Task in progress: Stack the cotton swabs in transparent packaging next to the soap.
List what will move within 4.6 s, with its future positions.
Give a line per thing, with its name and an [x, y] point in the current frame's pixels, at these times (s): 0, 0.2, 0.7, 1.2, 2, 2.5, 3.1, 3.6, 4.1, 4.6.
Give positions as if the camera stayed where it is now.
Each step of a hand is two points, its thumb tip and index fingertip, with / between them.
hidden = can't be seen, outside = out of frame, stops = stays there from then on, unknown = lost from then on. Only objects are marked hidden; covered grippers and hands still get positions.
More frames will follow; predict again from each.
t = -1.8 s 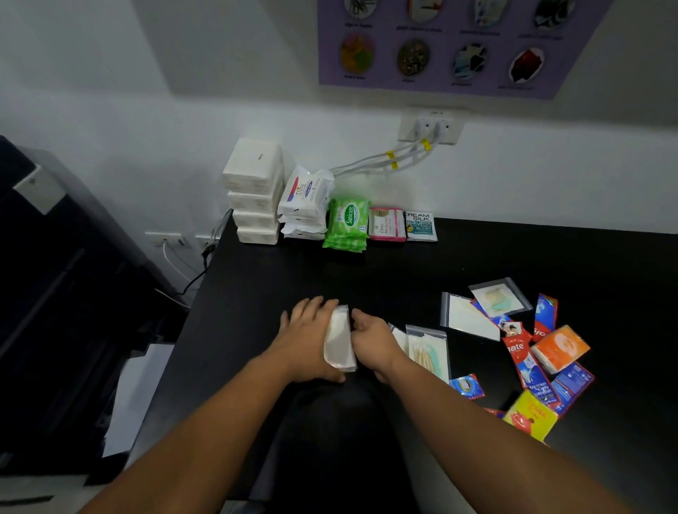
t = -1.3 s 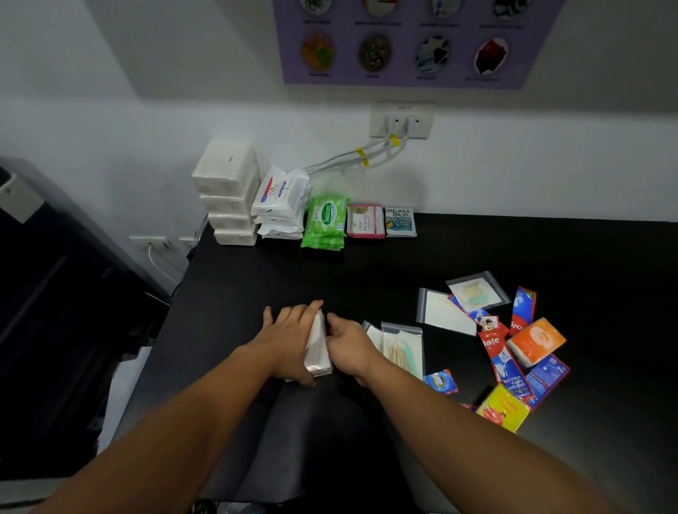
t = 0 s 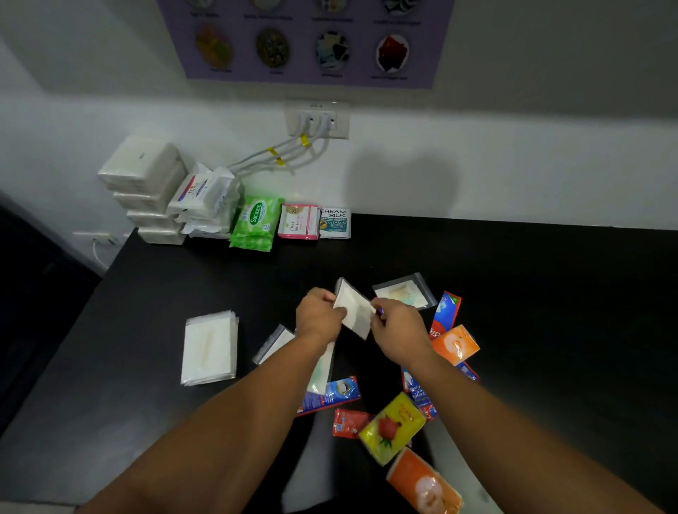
stack of white swab packets: [210, 348] [210, 348] [210, 348] [210, 348] [208, 353] [211, 356] [212, 357] [268, 298] [331, 271] [369, 226]
white zip packet: [355, 308] [325, 304] [199, 329] [200, 346] hidden hidden hidden hidden hidden hidden
left hand: [343, 312]/[336, 303] [316, 310]/[306, 290] [189, 316]/[182, 315] [195, 338]/[188, 321] [197, 355]/[202, 351] [199, 370]/[203, 363] [211, 355]/[215, 351] [263, 307]/[258, 283] [319, 286]/[321, 267] [359, 230]/[352, 227]
right hand: [374, 315]/[374, 301] [345, 302]/[350, 274] [225, 328]/[225, 335] [221, 345]/[223, 352] [231, 358]/[227, 355] [227, 362]/[232, 356] [225, 365]/[218, 357] [276, 307]/[275, 290] [346, 283]/[340, 268] [383, 229]/[381, 239]

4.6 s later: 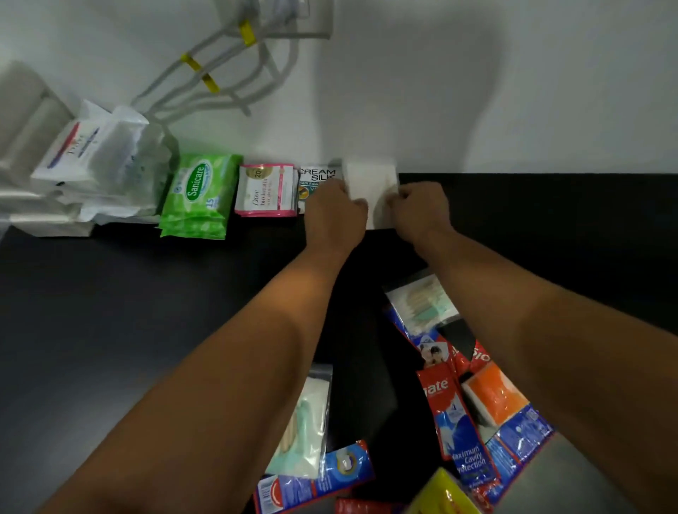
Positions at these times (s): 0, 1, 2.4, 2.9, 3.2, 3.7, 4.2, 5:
clear cotton swab packet: [423, 303] [423, 303] [284, 404] [278, 402] [183, 368] [161, 391] [174, 391] [187, 387]
clear cotton swab packet: [302, 426] [302, 426] [302, 426] [284, 451] hidden hidden hidden hidden
clear cotton swab packet: hidden hidden hidden hidden [248, 436] [234, 430] [156, 466] hidden
left hand: [358, 199]/[347, 194] [382, 209]/[376, 198] [279, 424]/[268, 410] [276, 411]/[267, 411] [183, 373]/[184, 368] [152, 397]/[164, 383] [162, 390]/[169, 368] [171, 407]/[182, 399]
right hand: [394, 194]/[390, 210] [422, 210]/[426, 223] [321, 399]/[319, 406] [314, 413]/[308, 423] [295, 413]/[319, 378] [255, 428]/[283, 398] [216, 422]/[206, 401] [219, 406]/[216, 394]

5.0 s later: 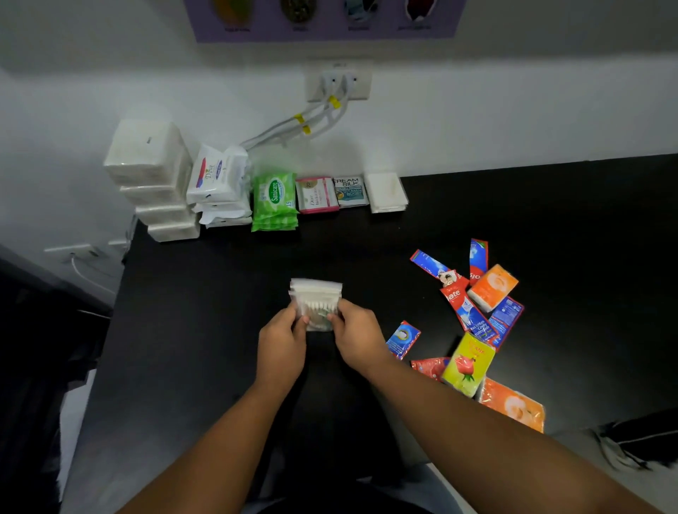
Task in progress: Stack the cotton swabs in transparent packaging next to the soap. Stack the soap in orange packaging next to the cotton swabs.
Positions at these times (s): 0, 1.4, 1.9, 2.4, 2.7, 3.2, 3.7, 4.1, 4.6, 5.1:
clear cotton swab packet: [316, 304] [417, 190] stops
yellow soap pack: [468, 364] [468, 364] [468, 364] [468, 364] [468, 364] [482, 347] [508, 293] [526, 299] [541, 309] [541, 309]
orange soap pack: [493, 287] [493, 287] [493, 287] [493, 287] [493, 287] [493, 299] [496, 302] hidden hidden hidden
left hand: [304, 322]/[309, 316] [409, 210]/[408, 203] [423, 202]/[420, 183] [448, 273]/[444, 266] [472, 336]/[457, 321] [466, 346]/[451, 325] [479, 288]/[473, 279] [495, 295]/[490, 289] [495, 336]/[493, 325] [486, 396]/[484, 377]
right hand: [334, 316]/[328, 312] [431, 188]/[431, 193] [436, 188]/[437, 198] [465, 261]/[457, 258] [476, 310]/[462, 301] [500, 301]/[502, 274] [498, 298]/[499, 278] [512, 299]/[503, 294] [517, 358]/[520, 351] [512, 399]/[507, 387]

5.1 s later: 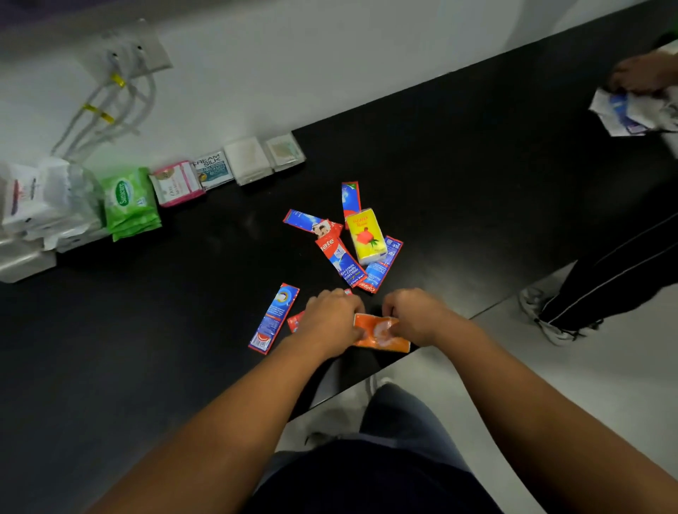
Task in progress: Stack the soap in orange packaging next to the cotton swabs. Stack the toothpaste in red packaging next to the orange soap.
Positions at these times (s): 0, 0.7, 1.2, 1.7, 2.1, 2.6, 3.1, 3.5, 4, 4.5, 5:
yellow soap pack: [367, 235] [367, 235] [357, 180] [349, 136] [341, 133] [332, 136] [324, 138] [317, 140] [317, 140] hidden hidden
orange soap pack: [381, 333] [364, 229] [360, 237] [329, 155] [324, 149] [311, 131] [304, 124] stops
blue-backed toothpaste sachet: [274, 318] [274, 318] [274, 318] [274, 318] [274, 318] hidden hidden hidden hidden [268, 306] [303, 260]
red and blue Colgate sachet: [341, 260] [341, 260] [341, 260] [341, 260] [341, 260] [341, 260] [341, 260] [341, 260] [341, 260] [335, 253] [324, 249]
left hand: [362, 328]/[362, 311] [359, 232]/[353, 225] [359, 237]/[360, 229] [330, 165]/[332, 157] [340, 156]/[318, 144] [321, 147]/[311, 143] [313, 151]/[301, 135] [300, 162]/[286, 149] [288, 282]/[278, 272] [271, 314]/[260, 306] [296, 258]/[296, 254]
right hand: [388, 323]/[385, 313] [375, 230]/[378, 225] [369, 239]/[368, 242] [341, 159]/[337, 161] [342, 145]/[340, 151] [324, 139]/[316, 144] [316, 135]/[311, 134] [331, 147]/[325, 141] [333, 249]/[334, 236] [341, 255]/[343, 243] [328, 243]/[326, 243]

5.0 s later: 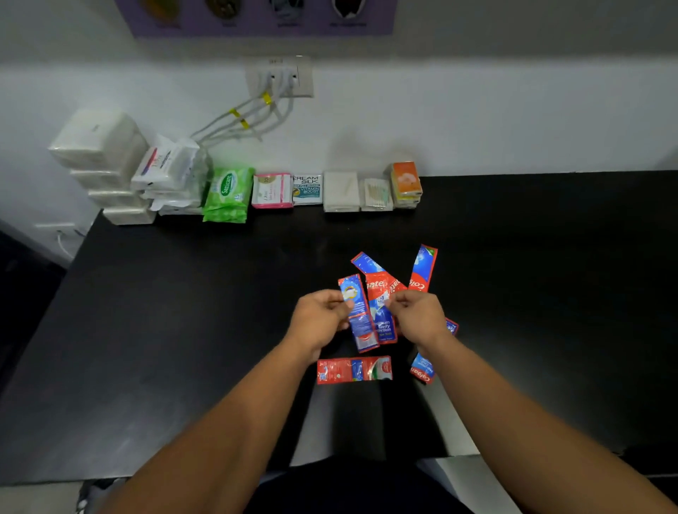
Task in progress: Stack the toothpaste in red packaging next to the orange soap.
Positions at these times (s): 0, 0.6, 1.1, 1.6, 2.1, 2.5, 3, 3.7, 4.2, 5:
blue-backed toothpaste sachet: [358, 313] [377, 307] [382, 308] [377, 306] [327, 287] [342, 309] [356, 297] [363, 299] [388, 302] [392, 291]
red and blue Colgate sachet: [381, 307] [394, 309] [389, 313] [384, 310] [337, 284] [355, 301] hidden hidden [359, 297] [359, 297]
red and blue Colgate sachet: [375, 270] [375, 270] [375, 270] [375, 270] [361, 296] [367, 301] [372, 294] [374, 303] hidden hidden
red toothpaste sachet: [354, 370] [354, 370] [354, 370] [354, 370] [354, 370] [354, 370] [354, 370] [354, 370] [365, 369] [379, 295]
left hand: [351, 306]/[353, 302] [368, 297]/[365, 296] [373, 299]/[365, 301] [371, 299]/[371, 302] [323, 281]/[323, 277] [341, 298]/[338, 294] [352, 287]/[345, 281] [359, 287]/[344, 280] [361, 380]/[355, 352] [373, 295]/[374, 289]
right hand: [387, 302]/[385, 302] [401, 297]/[397, 304] [390, 308]/[392, 306] [386, 302]/[382, 305] [382, 293]/[364, 282] [384, 290]/[384, 285] [376, 303]/[373, 289] [382, 307]/[374, 284] [389, 330]/[387, 314] [392, 288]/[390, 294]

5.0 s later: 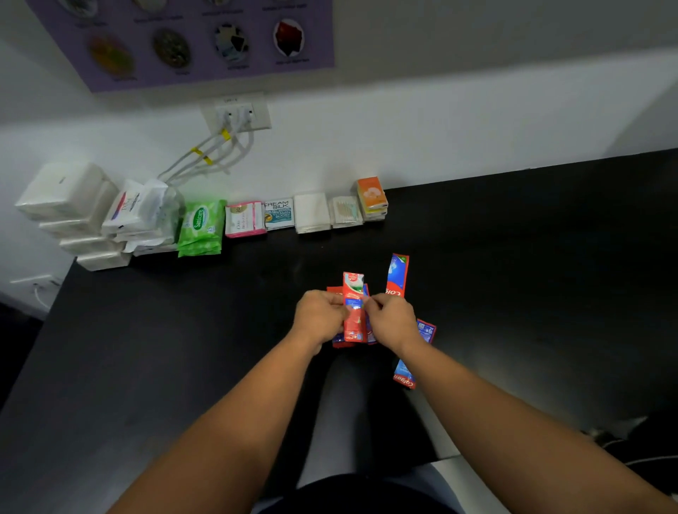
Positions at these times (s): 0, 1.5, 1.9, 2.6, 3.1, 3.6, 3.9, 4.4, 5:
red and blue Colgate sachet: [397, 276] [398, 270] [403, 270] [421, 295] [431, 326] [438, 330] [438, 327] [368, 287] [341, 315]
blue-backed toothpaste sachet: [414, 354] [437, 339] [460, 321] [460, 323] [458, 326] [469, 324] [467, 323] [403, 302] [365, 301]
red toothpaste sachet: [355, 307] [374, 302] [374, 302] [374, 302] [374, 302] [374, 302] [374, 302] [374, 302] hidden
left hand: [349, 308]/[349, 302] [400, 295]/[382, 277] [397, 297]/[381, 278] [412, 309]/[399, 300] [421, 336]/[418, 313] [424, 345]/[415, 317] [422, 354]/[410, 323] [367, 302]/[363, 305] [344, 325]/[330, 319]
right hand: [367, 299]/[366, 305] [418, 351]/[430, 319] [441, 327]/[442, 295] [439, 322]/[439, 313] [443, 324]/[442, 316] [462, 319]/[459, 315] [461, 318]/[459, 314] [407, 307]/[403, 299] [370, 301]/[374, 298]

